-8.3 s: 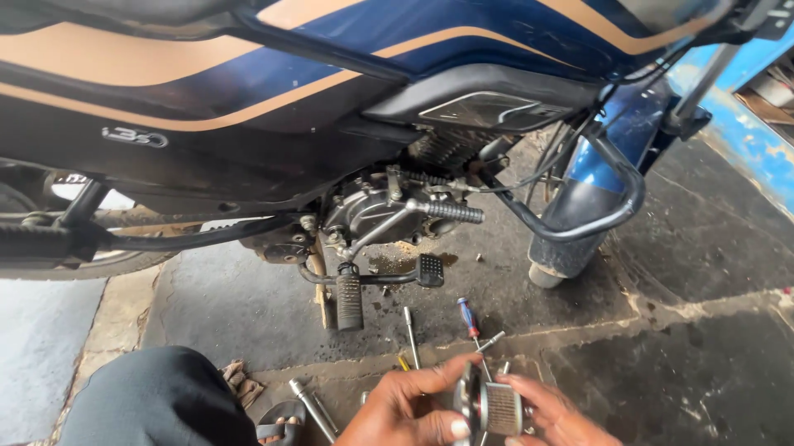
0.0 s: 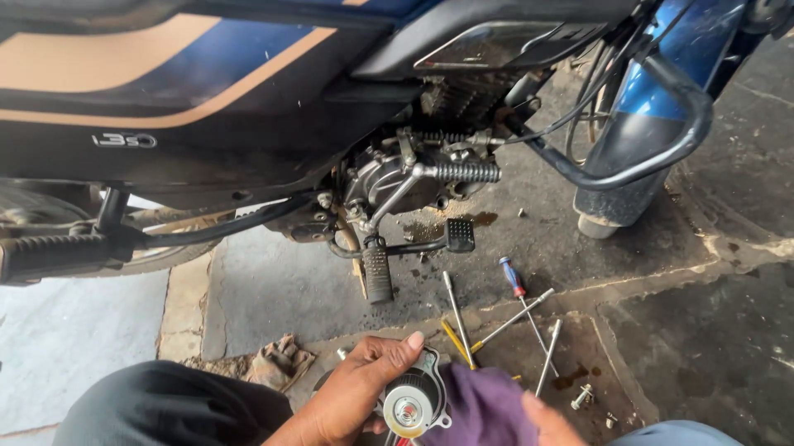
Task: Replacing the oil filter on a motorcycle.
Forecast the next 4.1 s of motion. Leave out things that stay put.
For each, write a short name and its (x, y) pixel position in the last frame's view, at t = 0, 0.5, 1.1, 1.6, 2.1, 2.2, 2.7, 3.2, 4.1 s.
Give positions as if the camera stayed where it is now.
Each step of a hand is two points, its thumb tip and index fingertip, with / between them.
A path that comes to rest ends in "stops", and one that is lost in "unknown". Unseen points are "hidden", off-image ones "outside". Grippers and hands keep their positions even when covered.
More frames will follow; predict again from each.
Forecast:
oil filter with metal cover: (413, 400) (418, 411) (437, 423) (448, 440) (413, 344) (410, 342) (390, 333) (419, 309) (419, 305)
purple cloth: (486, 406) (469, 423) (481, 428) (485, 423) (556, 318) (528, 296) (443, 246) (444, 253) (445, 267)
left hand: (416, 337)/(417, 395) (436, 353)/(430, 396) (442, 364)/(460, 397) (454, 384)/(468, 413) (403, 289)/(435, 318) (398, 284)/(431, 311) (377, 276)/(412, 301) (357, 265)/(418, 280) (365, 273)/(432, 297)
right hand: (513, 406)/(496, 384) (469, 415)/(461, 391) (467, 421)/(466, 411) outside/(491, 436) (614, 284)/(584, 264) (592, 244)/(563, 228) (470, 181)/(470, 169) (472, 191)/(464, 189) (468, 208)/(463, 201)

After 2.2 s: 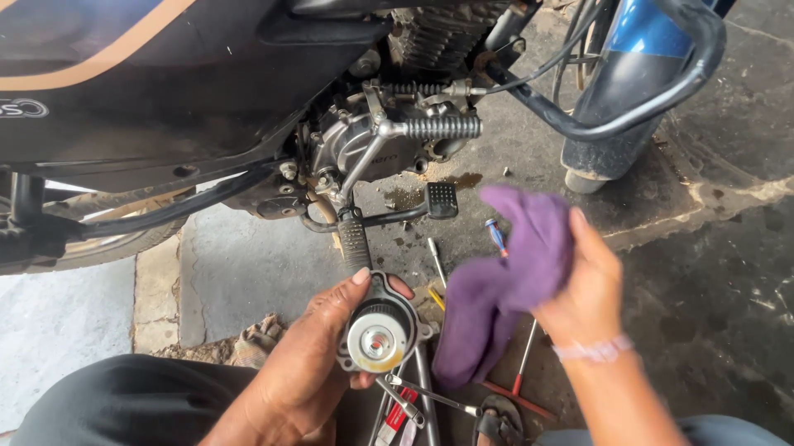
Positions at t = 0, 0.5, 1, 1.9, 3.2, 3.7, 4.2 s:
oil filter with metal cover: (378, 336) (359, 324) (392, 295) (393, 290) (365, 307) (367, 299) (369, 291)
purple cloth: (511, 273) (422, 221) (424, 228) (425, 243) (441, 227) (430, 251) (431, 245)
left hand: (362, 271)/(402, 299) (342, 262)/(384, 286) (321, 250)/(391, 262) (331, 259)/(407, 279) (304, 277)/(364, 288) unknown
right hand: (578, 211)/(547, 195) (448, 149)/(447, 136) (450, 160)/(442, 158) (447, 178)/(441, 171) (457, 142)/(463, 147) (429, 182)/(429, 167) (430, 172)/(435, 163)

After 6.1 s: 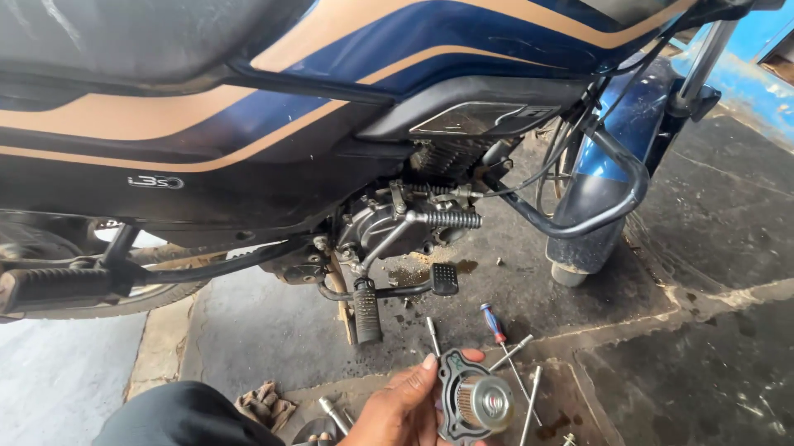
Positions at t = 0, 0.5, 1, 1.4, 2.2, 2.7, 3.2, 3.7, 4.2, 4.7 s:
oil filter with metal cover: (478, 400) (483, 389) (500, 402) (499, 409) (501, 394) (500, 398) (503, 415) (507, 395) (494, 387) (490, 384)
left hand: (425, 355)/(477, 362) (436, 373)/(462, 354) (450, 395)/(462, 357) (458, 409)/(468, 376) (464, 396)/(469, 371) (465, 393)/(473, 371) (467, 403)/(480, 377) (470, 407)/(474, 388) (466, 401)/(466, 392) (462, 397)/(464, 393)

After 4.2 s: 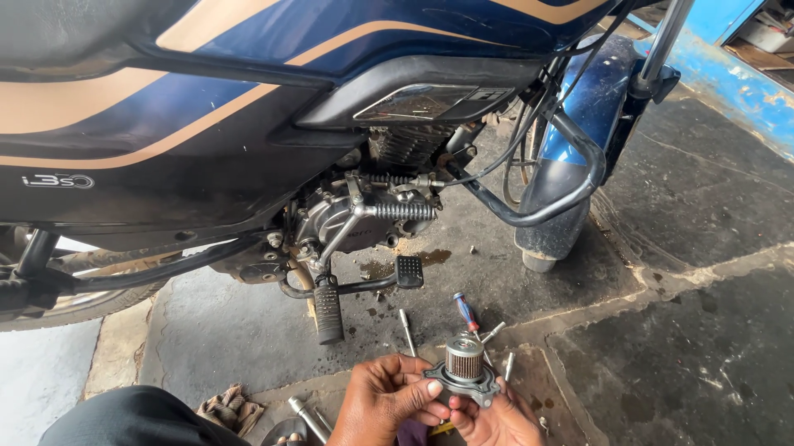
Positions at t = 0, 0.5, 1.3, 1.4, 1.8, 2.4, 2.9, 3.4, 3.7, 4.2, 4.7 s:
oil filter with metal cover: (464, 368) (461, 365) (462, 368) (462, 367) (459, 363) (450, 353) (447, 352) (444, 352) (440, 351) (438, 362) (416, 350)
left hand: (433, 383)/(435, 375) (431, 379)/(434, 376) (427, 380)/(430, 372) (427, 385)/(437, 380) (437, 399)/(438, 382) (419, 373)/(425, 366) (419, 377)/(424, 358) (418, 375)/(422, 359) (415, 376)/(417, 359) (409, 378)/(409, 364) (390, 364)/(392, 349)
right hand: (503, 385)/(471, 368) (499, 379)/(468, 361) (477, 406)/(479, 356) (476, 404)/(488, 357) (469, 404)/(495, 362) (483, 387)/(485, 361) (483, 383)/(484, 357) (482, 382)/(482, 360) (483, 384)/(481, 358) (490, 387)/(479, 363) (465, 359)/(464, 350)

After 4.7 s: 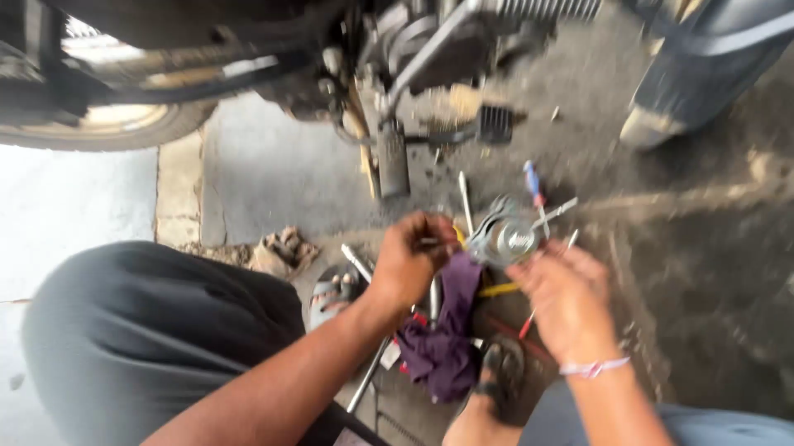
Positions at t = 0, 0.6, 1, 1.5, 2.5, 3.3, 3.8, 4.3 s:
oil filter with metal cover: (506, 238) (552, 254) (519, 255) (498, 281) (523, 258) stops
purple cloth: (444, 337) (439, 345) (444, 362) (419, 349) (417, 298) (392, 324) (324, 284) (322, 299)
red and white tube: hidden hidden hidden (425, 318) (425, 318) (420, 333) (437, 319) (466, 295)
left hand: (447, 246)/(452, 230) (463, 305)/(460, 292) (445, 324)/(446, 320) (404, 405)/(395, 402) (405, 293)/(401, 279) (363, 333)/(380, 296) (414, 304)/(408, 301) (434, 323)/(424, 299)
right hand: (541, 255)/(540, 244) (570, 280)/(570, 273) (537, 268)/(533, 263) (512, 292)/(511, 288) (562, 251)/(564, 246) (420, 349)/(423, 348) (410, 364)/(403, 351) (471, 308)/(461, 282)

